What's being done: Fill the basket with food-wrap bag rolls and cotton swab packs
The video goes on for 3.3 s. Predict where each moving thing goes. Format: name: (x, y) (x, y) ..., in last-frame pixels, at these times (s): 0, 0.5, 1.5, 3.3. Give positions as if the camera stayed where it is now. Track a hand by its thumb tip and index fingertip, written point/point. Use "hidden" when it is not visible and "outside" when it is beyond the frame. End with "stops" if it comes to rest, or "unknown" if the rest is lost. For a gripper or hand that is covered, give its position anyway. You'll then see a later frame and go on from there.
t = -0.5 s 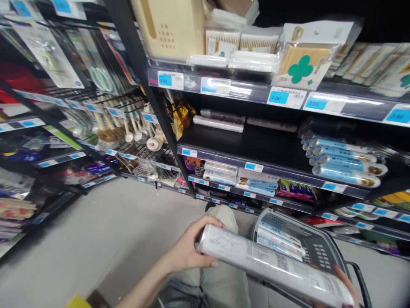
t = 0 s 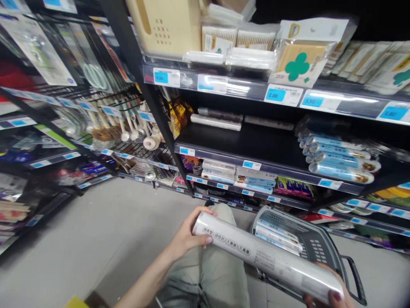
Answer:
long blue-and-white food bag roll: (266, 258) (260, 255) (251, 256) (288, 230)
left hand: (214, 238)/(211, 214) (208, 231)/(206, 216) (200, 241)/(203, 215) unknown

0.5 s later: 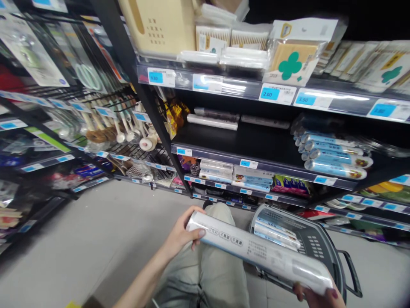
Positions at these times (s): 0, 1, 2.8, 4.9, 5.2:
long blue-and-white food bag roll: (258, 252) (249, 253) (286, 227) hidden hidden
long blue-and-white food bag roll: (213, 122) (213, 122) (213, 122) outside (293, 287)
left hand: (206, 230)/(203, 215) (199, 240)/(201, 214) unknown
right hand: (327, 284)/(305, 261) (314, 276)/(300, 263) unknown

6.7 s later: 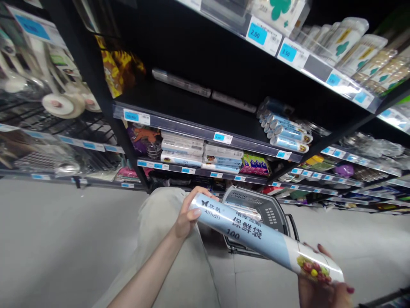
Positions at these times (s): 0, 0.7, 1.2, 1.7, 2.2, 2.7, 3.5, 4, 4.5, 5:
long blue-and-white food bag roll: (264, 239) (270, 241) (265, 238) (256, 231) (259, 235) (259, 237) (257, 239) (251, 237) (262, 241) (266, 245)
left hand: (201, 211)/(207, 196) (209, 203)/(214, 195) (211, 202)/(214, 198) (213, 197)/(211, 199) (209, 198)/(207, 191) (201, 206)/(205, 191) (202, 214)/(206, 195) (200, 217)/(204, 194) (207, 206)/(210, 191) (209, 224)/(212, 197)
right hand: (343, 274)/(319, 249) (331, 270)/(324, 249) (320, 263)/(312, 245) (303, 251)/(294, 240) (312, 268)/(311, 248) (312, 272)/(310, 248) (306, 267)/(305, 249) (309, 263)/(292, 248) (314, 279)/(318, 253) (325, 281)/(320, 254)

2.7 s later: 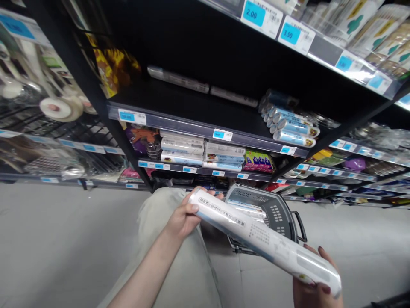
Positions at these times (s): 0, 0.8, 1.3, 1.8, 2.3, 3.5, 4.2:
long blue-and-white food bag roll: (263, 240) (260, 242) (254, 240) (265, 244) (270, 249) (272, 253) (273, 248)
left hand: (199, 208)/(204, 192) (199, 218)/(204, 196) (197, 221)/(202, 195) (206, 209)/(208, 192) (206, 228)/(210, 198) (207, 227)/(214, 197) (206, 223)/(211, 199)
right hand: (323, 280)/(319, 251) (316, 273)/(314, 252) (319, 267)/(299, 250) (325, 288)/(328, 257) (337, 290)/(331, 258) (340, 293)/(337, 266) (336, 283)/(339, 257)

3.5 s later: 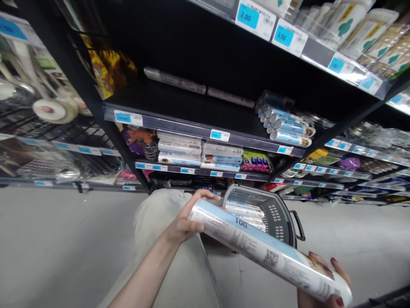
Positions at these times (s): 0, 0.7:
right hand: (336, 289)/(334, 263) (332, 279)/(335, 254)

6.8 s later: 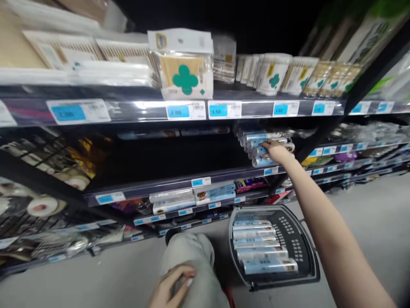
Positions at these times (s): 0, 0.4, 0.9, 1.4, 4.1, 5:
short blue-and-white food bag roll: (274, 150) (257, 213) (255, 301) (240, 275) (302, 292) (271, 241)
gray shopping basket: (274, 246) (274, 246) (274, 246) (272, 244) (278, 264) (278, 264)
right hand: (262, 153)/(263, 145) (243, 223)/(237, 202) (293, 295)/(278, 261) (283, 290)/(280, 279) (319, 297)/(320, 285) (278, 276)/(282, 276)

